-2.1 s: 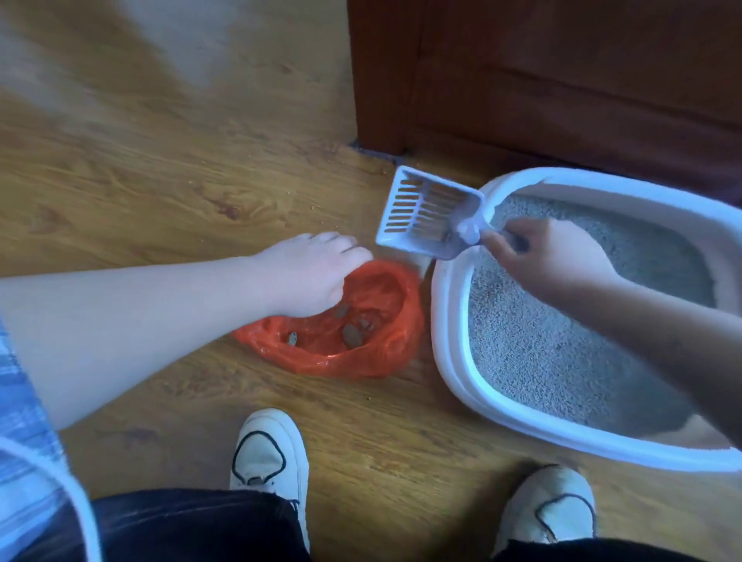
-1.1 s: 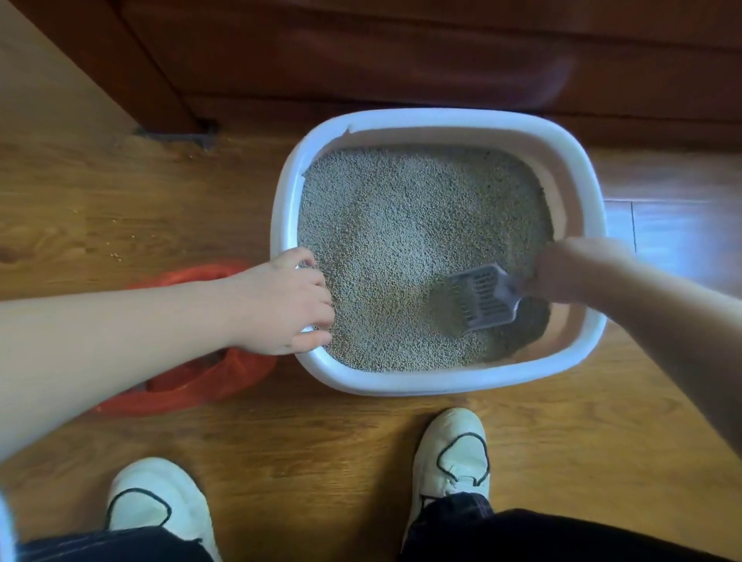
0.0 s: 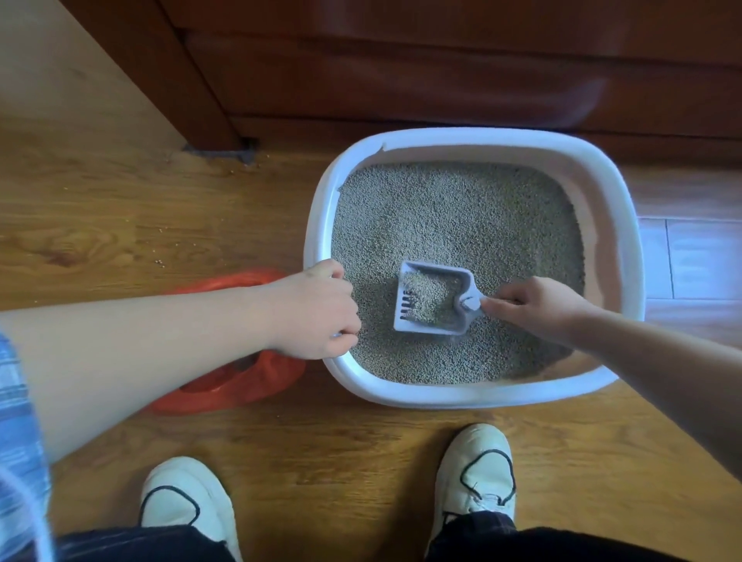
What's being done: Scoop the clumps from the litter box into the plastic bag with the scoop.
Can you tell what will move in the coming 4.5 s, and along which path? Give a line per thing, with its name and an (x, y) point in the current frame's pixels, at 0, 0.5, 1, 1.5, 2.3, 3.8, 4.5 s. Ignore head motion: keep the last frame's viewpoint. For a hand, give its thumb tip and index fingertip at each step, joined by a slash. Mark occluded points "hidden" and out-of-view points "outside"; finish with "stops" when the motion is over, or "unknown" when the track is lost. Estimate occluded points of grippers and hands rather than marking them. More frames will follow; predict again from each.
gray slotted litter scoop: (445, 299) (445, 338) (393, 338) (433, 265) (434, 266) (446, 256) (418, 208)
left hand: (357, 322)/(327, 323) (358, 323)/(328, 326) (359, 322)/(329, 326) (359, 319)/(326, 325) (361, 321)/(341, 325) (356, 321)/(347, 330) (339, 248)/(349, 196)
right hand: (479, 303)/(514, 318) (452, 316)/(501, 322) (410, 330)/(441, 353) (470, 276)/(495, 301) (435, 257)/(480, 275) (480, 252)/(517, 273) (416, 204)/(461, 227)

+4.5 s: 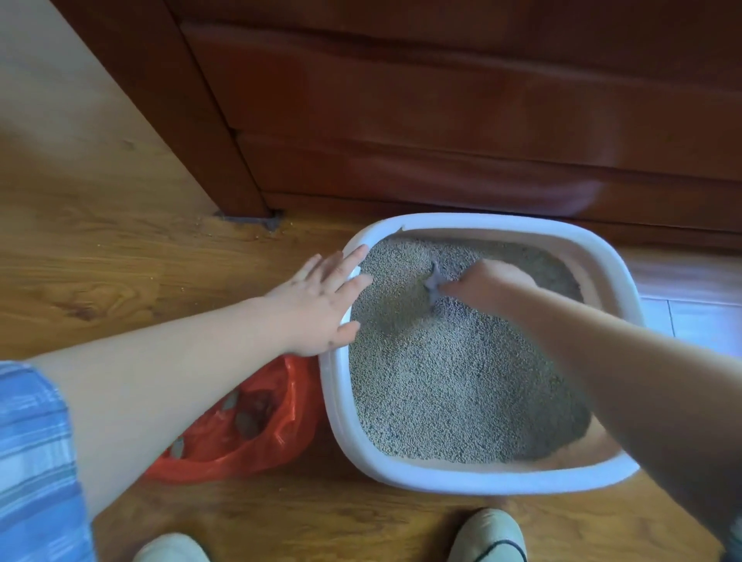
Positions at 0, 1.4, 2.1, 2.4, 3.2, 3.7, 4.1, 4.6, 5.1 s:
gray slotted litter scoop: (434, 284) (489, 313) (474, 330) (530, 346) (530, 407) (504, 393) (485, 352) (641, 308) (669, 363)
left hand: (357, 321)/(369, 270) (357, 322)/(371, 266) (355, 320)/(370, 267) (357, 321)/(369, 268) (357, 322)/(370, 268) (357, 321)/(371, 268) (378, 333)/(393, 297) (574, 320)/(619, 275) (660, 359)/(687, 334)
right hand: (432, 280)/(474, 304) (521, 320)/(552, 352) (489, 323)/(543, 345) (549, 344)/(608, 362) (547, 398)/(589, 404) (526, 379)/(585, 400) (526, 380)/(555, 401) (651, 381)/(653, 375) (667, 417)/(671, 410)

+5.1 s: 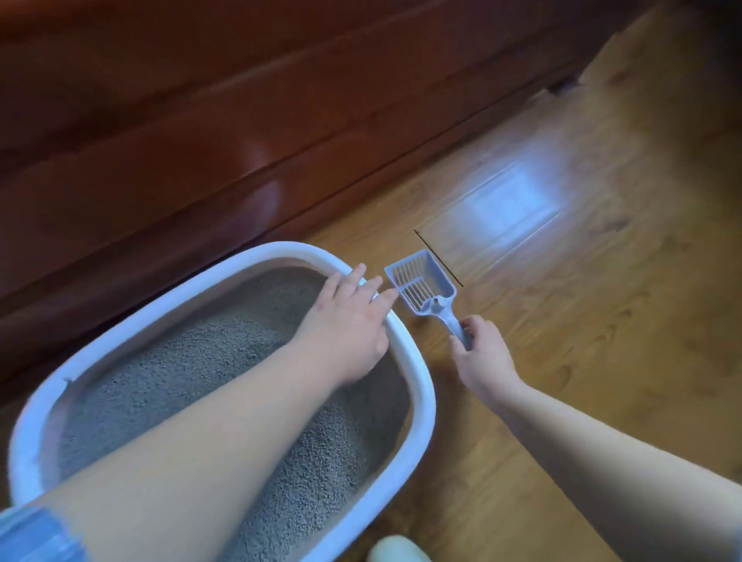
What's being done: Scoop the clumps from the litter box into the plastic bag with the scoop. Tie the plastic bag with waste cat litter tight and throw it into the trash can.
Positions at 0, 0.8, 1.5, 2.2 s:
gray slotted litter scoop: (428, 291) (375, 283) hidden hidden
left hand: (383, 320)/(395, 279) (238, 402)/(257, 337) outside outside
right hand: (453, 337)/(455, 327) (370, 324)/(362, 296) outside outside

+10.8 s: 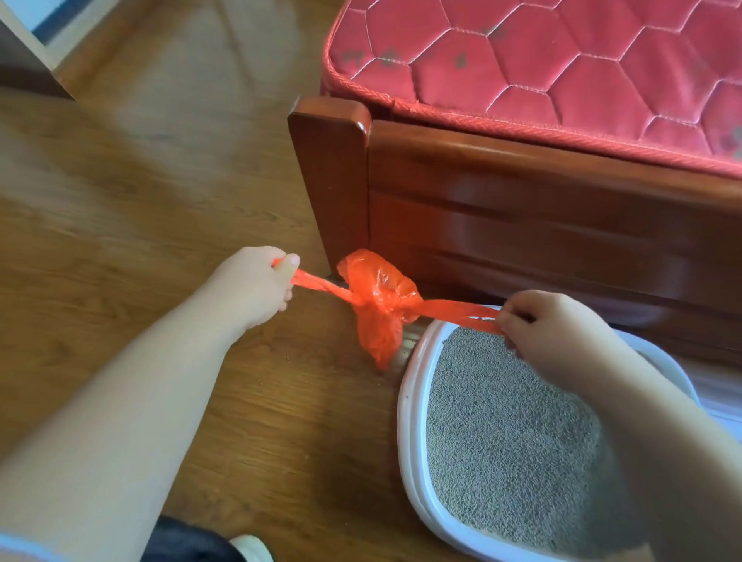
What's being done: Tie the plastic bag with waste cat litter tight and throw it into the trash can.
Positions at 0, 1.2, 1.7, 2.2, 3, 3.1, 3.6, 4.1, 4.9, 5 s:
red plastic bag: (380, 304) (428, 359) (428, 360) (409, 331) (426, 322) (422, 325) (413, 302) hidden hidden hidden
left hand: (296, 248)/(297, 283) (432, 258)/(442, 275) (406, 282)/(425, 300) (419, 275)/(421, 289) (331, 247)/(362, 248) (327, 258)/(357, 259) (374, 264)/(397, 266) unknown
right hand: (504, 317)/(503, 337) (460, 268)/(442, 286) (443, 301)/(427, 278) (429, 271)/(419, 313) (470, 293)/(478, 306) (470, 299)/(479, 313) (435, 263)/(433, 274) unknown

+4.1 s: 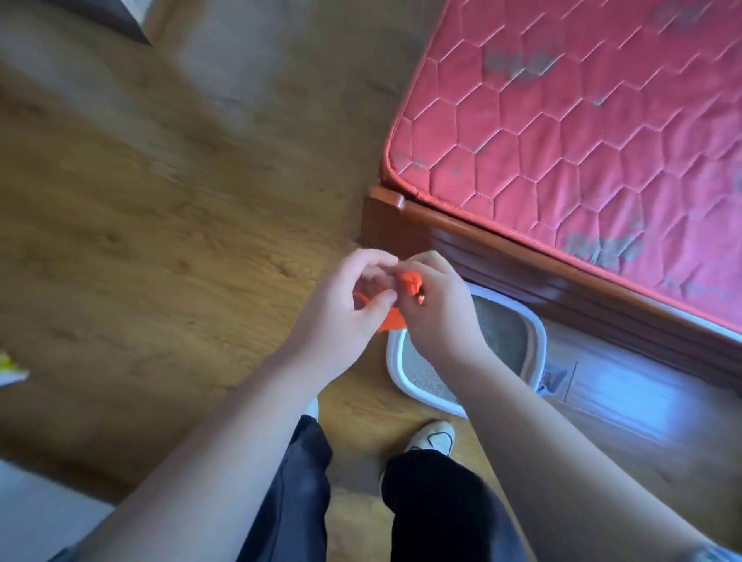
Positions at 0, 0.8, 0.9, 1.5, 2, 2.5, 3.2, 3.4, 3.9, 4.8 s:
red plastic bag: (394, 307) hidden hidden hidden hidden hidden outside outside outside outside

